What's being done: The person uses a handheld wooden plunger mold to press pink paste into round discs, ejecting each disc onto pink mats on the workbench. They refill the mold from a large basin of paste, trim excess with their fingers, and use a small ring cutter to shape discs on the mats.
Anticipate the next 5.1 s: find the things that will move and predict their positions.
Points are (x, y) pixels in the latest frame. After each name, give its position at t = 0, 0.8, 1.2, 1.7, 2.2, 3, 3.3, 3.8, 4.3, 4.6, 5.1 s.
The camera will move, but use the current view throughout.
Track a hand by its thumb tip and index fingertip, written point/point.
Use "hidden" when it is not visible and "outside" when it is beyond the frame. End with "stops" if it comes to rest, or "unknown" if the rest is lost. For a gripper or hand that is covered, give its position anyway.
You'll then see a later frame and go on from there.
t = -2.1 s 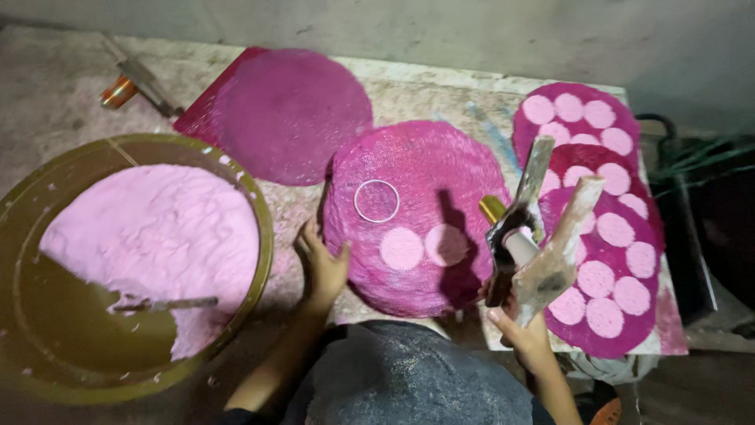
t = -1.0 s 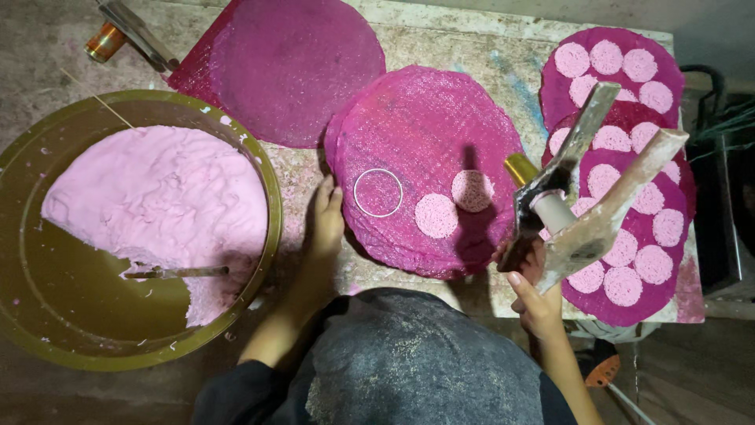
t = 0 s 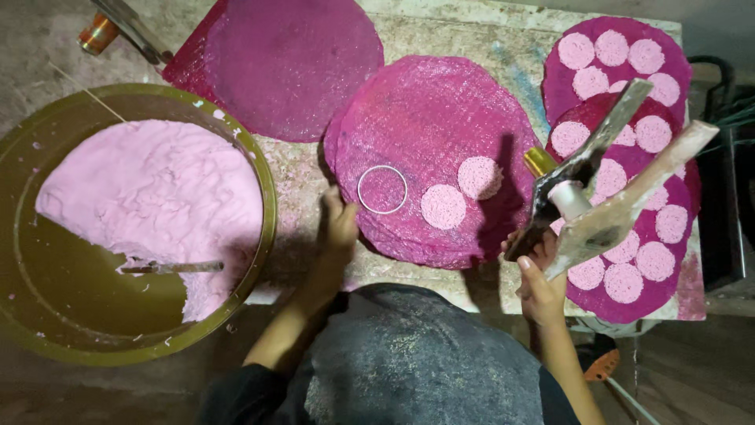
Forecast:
wooden plunger press with brass nozzle: (571, 203) (515, 192) (448, 191) (429, 155) (430, 154) (424, 142) (424, 142) (494, 143) (595, 175) (603, 182) (567, 153)
white plastic ring cutter: (382, 189) (382, 189) (382, 189) (382, 189) (382, 189) (382, 189) (382, 189) (394, 165) (393, 133) (411, 144) (372, 121)
left hand: (357, 199)/(344, 175) (417, 183)/(377, 121) (359, 118)/(377, 93) (328, 93)/(336, 88) (341, 97)/(351, 92) (326, 80)/(343, 81) (327, 77)/(346, 79) (406, 201)/(390, 125) (404, 168)/(378, 96) (416, 182)/(408, 108) (383, 155)/(348, 94)
right hand: (522, 261)/(533, 227) (510, 262)/(494, 228) (511, 201)/(482, 232) (469, 152)/(465, 195) (462, 158)/(481, 204) (452, 150)/(465, 184) (452, 151)/(464, 176) (523, 191)/(486, 177) (605, 229)/(567, 195) (612, 240)/(575, 202) (564, 195)/(542, 184)

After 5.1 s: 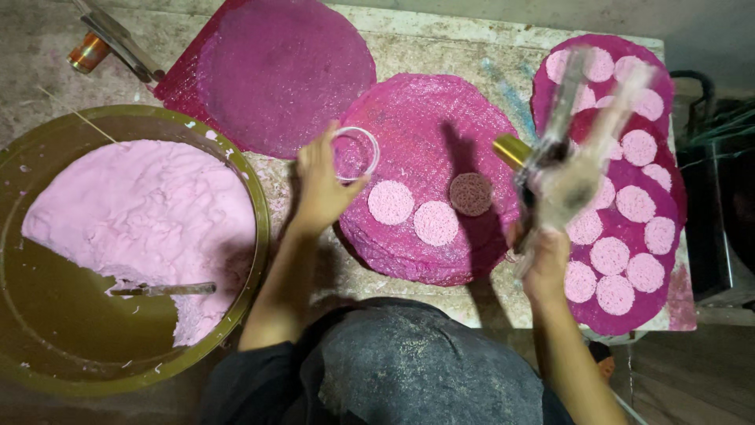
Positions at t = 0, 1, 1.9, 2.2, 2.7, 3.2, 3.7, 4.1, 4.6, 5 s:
wooden plunger press with brass nozzle: (550, 179) (278, 99) (278, 99) (278, 99) (278, 99) (278, 99) (278, 99) (278, 99) (278, 99) (274, 94)
white plastic ring cutter: (353, 153) (337, 237) (354, 228) (360, 227) (370, 226) (342, 213) (328, 234) (428, 133) (361, 159) (370, 200)
left hand: (368, 182)/(331, 122) (350, 263)/(316, 211) (367, 256)/(333, 200) (371, 259)/(338, 201) (373, 267)/(333, 208) (305, 241)/(326, 259) (312, 251)/(332, 265) (349, 235)/(352, 230) (344, 187)/(347, 179) (376, 232)/(369, 212)
right hand: (547, 224)/(526, 210) (401, 168)/(387, 158) (420, 189)/(421, 184) (414, 200)/(418, 194) (390, 219)/(385, 202) (345, 220)/(334, 234) (334, 234)/(307, 220) (399, 126)/(376, 120) (357, 132)/(368, 112) (254, 158)/(286, 83)

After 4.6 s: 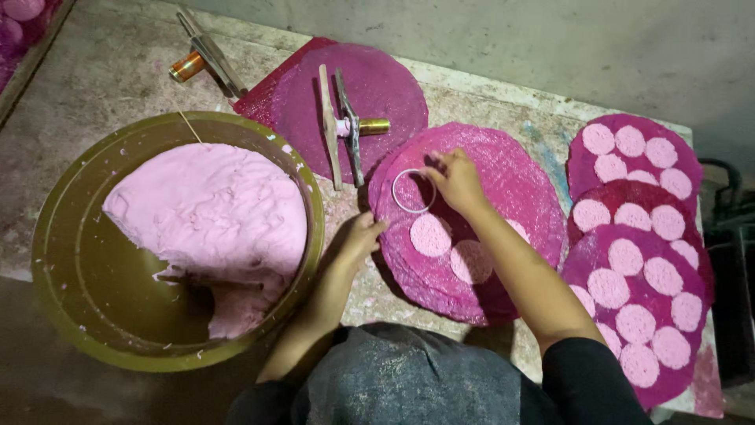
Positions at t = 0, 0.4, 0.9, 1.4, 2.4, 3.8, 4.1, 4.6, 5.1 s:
wooden plunger press with brass nozzle: (346, 128) (344, 125) (471, 129) (501, 218) (440, 209) (467, 209) (537, 230) (492, 271) (364, 407)
white plastic ring cutter: (413, 191) (415, 229) (415, 229) (415, 229) (415, 229) (415, 229) (416, 227) (417, 171) (417, 171)
left hand: (394, 214)/(395, 208) (417, 261)/(409, 242) (411, 258)/(393, 195) (428, 220)/(408, 173) (356, 156)/(379, 170) (419, 200)/(405, 179) (421, 252)/(412, 189) (481, 301)/(506, 238) (329, 372)/(333, 380)
right hand: (416, 167)/(428, 151) (319, 176)/(362, 116) (488, 212)/(476, 178) (542, 261)/(509, 270) (474, 219)/(488, 238) (515, 240)/(488, 236) (568, 274)/(534, 279) (521, 335)/(529, 312) outside/(415, 399)

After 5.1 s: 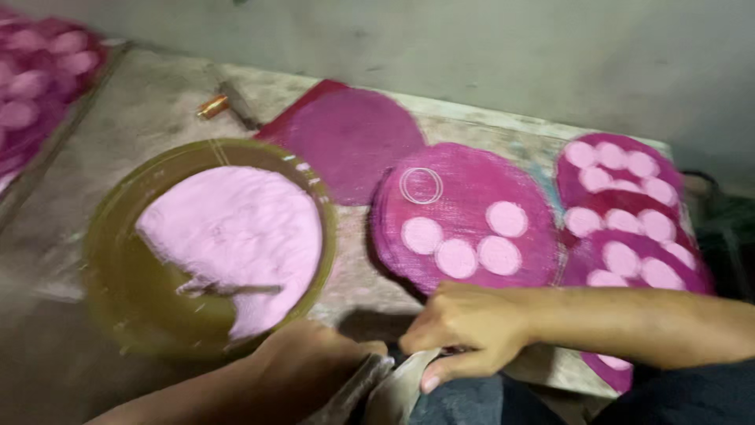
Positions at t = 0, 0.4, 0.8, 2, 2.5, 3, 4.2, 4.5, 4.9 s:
wooden plunger press with brass nozzle: (387, 384) (244, 316) (105, 283) (54, 286) (179, 265) (136, 246) (206, 263) (190, 258) (128, 248)
flat metal spatula: (232, 288) (232, 288) (232, 288) (225, 285) (242, 235) (199, 222) (275, 243) (236, 237) (215, 230)
left hand: (352, 355)/(355, 364) (199, 341)/(222, 320) (138, 303)/(127, 286) (88, 292)/(52, 287) (190, 279)/(159, 244) (171, 250)/(147, 234) (207, 264)/(199, 241) (198, 266)/(177, 232) (160, 254)/(122, 229)
right hand: (431, 393)/(435, 354) (373, 332)/(379, 308) (227, 263)/(221, 248) (231, 285)/(235, 282) (265, 232)/(262, 233) (247, 235)/(212, 215) (239, 264)/(228, 252) (248, 249)/(232, 236) (247, 244)/(214, 221)

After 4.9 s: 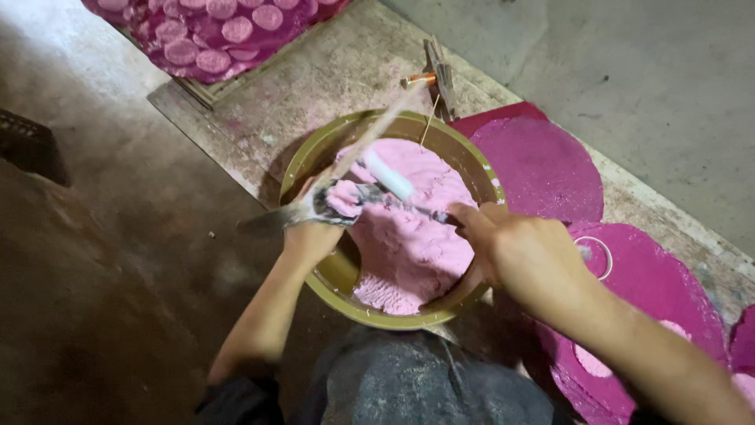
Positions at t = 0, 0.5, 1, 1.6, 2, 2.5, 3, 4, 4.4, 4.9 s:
wooden plunger press with brass nozzle: (348, 189) (366, 177) (335, 180) (565, 386) (638, 408) outside (733, 415) (707, 373) (744, 388) (664, 366)
round bright pink mesh mat: (631, 321) (631, 321) (631, 321) (631, 321) (631, 321) (600, 323) (625, 325) (638, 323) (626, 317) (630, 325)
flat metal spatula: (413, 209) (424, 207) (391, 256) (386, 270) stops
left hand: (367, 207)/(352, 171) (371, 194)/(350, 150) (346, 212)/(348, 198) (532, 387)/(547, 359) (592, 409)/(618, 378) (570, 264)/(564, 252) (570, 330)/(579, 309) (591, 284)/(563, 237) (554, 301)/(550, 263) (596, 262)/(593, 239)
right hand: (462, 247)/(445, 211) (436, 238)/(424, 205) (420, 266)/(409, 227) outside outside/(725, 407) outside outside/(679, 419) outside/(676, 416) outside/(685, 409) outside/(645, 398)

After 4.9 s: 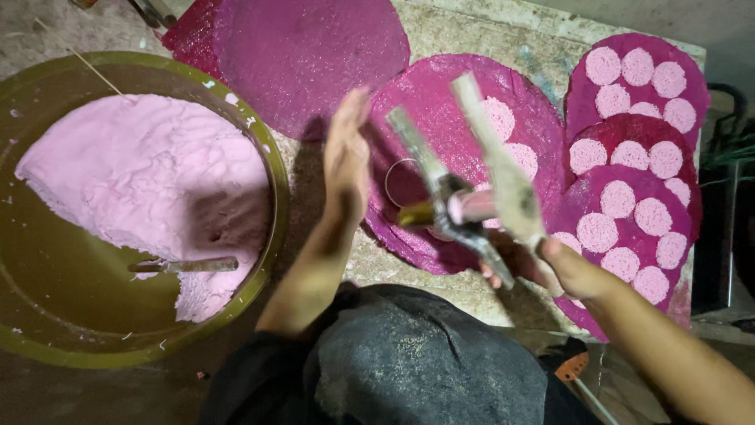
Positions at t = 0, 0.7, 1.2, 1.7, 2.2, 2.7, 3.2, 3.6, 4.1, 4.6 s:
wooden plunger press with brass nozzle: (475, 207) (433, 160) (443, 156) (433, 166) (435, 149) (570, 188) (653, 249) (568, 207) (479, 147) (487, 145)
white plastic ring cutter: (409, 184) (409, 184) (409, 184) (409, 184) (409, 184) (417, 184) (462, 158) (459, 171) stops
left hand: (369, 139)/(365, 104) (331, 81)/(345, 80) (347, 76)/(365, 78) (341, 81)/(356, 87) (339, 63)/(359, 68) (413, 219)/(414, 139) (448, 186)/(459, 112) (487, 160)/(488, 111) (379, 61)/(411, 84) (401, 62)/(424, 87)
right hand: (547, 243)/(478, 238) (483, 176)/(477, 221) (479, 174)/(482, 195) (470, 177)/(473, 212) (467, 170)/(467, 182) (611, 252)/(556, 206) (677, 316)/(628, 257) (609, 255)/(554, 254) (520, 161)/(521, 202) (525, 159)/(532, 179)

